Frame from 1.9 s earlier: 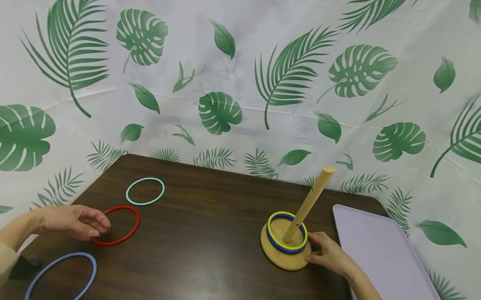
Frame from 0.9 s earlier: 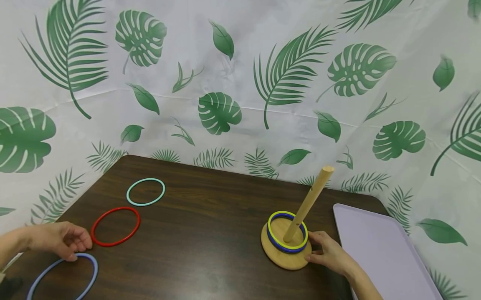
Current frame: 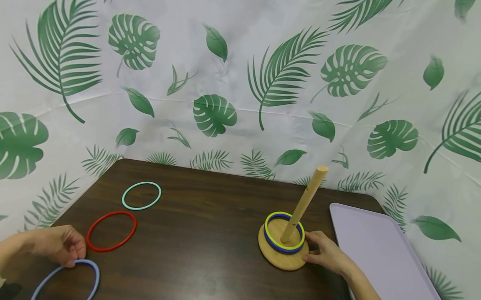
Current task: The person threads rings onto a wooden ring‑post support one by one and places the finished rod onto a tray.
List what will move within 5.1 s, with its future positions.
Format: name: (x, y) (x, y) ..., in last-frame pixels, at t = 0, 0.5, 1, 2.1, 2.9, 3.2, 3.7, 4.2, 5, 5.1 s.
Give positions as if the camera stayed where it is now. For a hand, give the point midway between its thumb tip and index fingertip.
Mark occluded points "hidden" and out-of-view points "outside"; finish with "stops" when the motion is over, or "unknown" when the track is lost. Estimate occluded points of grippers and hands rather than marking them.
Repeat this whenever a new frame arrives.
light blue ring: (65, 287) (101, 266) (134, 245) (254, 175) (315, 179) (309, 188) (287, 219) (286, 227) (286, 230) (285, 231)

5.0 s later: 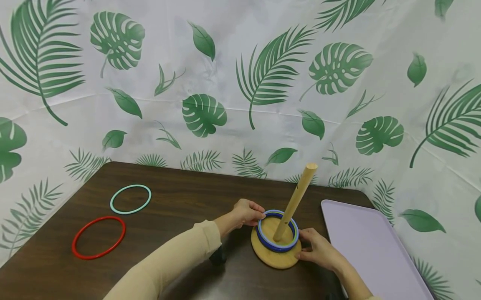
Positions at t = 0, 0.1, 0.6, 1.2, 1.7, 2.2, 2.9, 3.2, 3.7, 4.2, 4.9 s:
left hand: (267, 215) (267, 215) (261, 212) (224, 205) (186, 205) (159, 208) (128, 205) (119, 207) (107, 211) (104, 217) (103, 220)

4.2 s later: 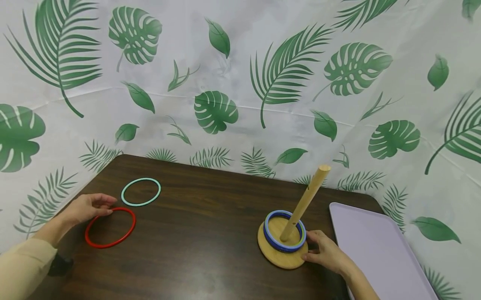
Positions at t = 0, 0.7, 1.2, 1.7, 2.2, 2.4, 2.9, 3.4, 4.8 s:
red ring: (110, 227) (116, 227) (120, 229) (149, 212) (185, 193) (203, 185) (254, 171) (302, 176) (286, 222)
left hand: (116, 208) (115, 212) (118, 214) (143, 200) (177, 180) (193, 173) (241, 158) (285, 160) (275, 209)

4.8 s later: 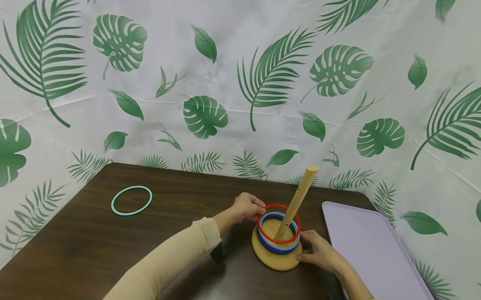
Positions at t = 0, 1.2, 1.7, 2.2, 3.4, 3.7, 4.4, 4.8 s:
left hand: (267, 211) (271, 215) (270, 214) (261, 209) (174, 185) (163, 184) (136, 185) (126, 187)

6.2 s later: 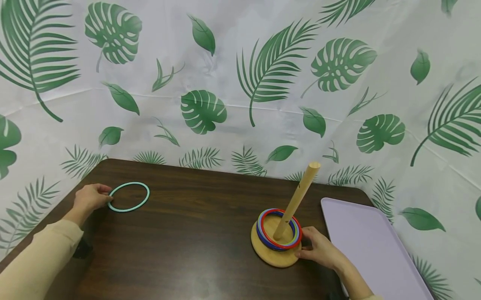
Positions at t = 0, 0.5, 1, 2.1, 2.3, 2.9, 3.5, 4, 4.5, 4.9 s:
mint green ring: (129, 197) (127, 199) (131, 197) (193, 174) (209, 171) (260, 166) (302, 176) (293, 196) (280, 218) (280, 223)
left hand: (112, 195) (112, 198) (115, 197) (183, 170) (196, 165) (244, 157) (282, 163) (278, 185) (267, 205) (268, 210)

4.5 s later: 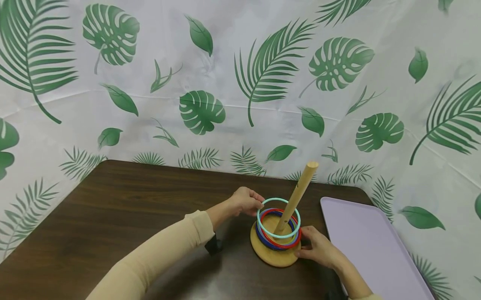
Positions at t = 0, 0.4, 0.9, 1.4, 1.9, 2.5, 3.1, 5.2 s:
left hand: (266, 205) (267, 210) (268, 211) (269, 212) (269, 212) (265, 208) (268, 205) (291, 218)

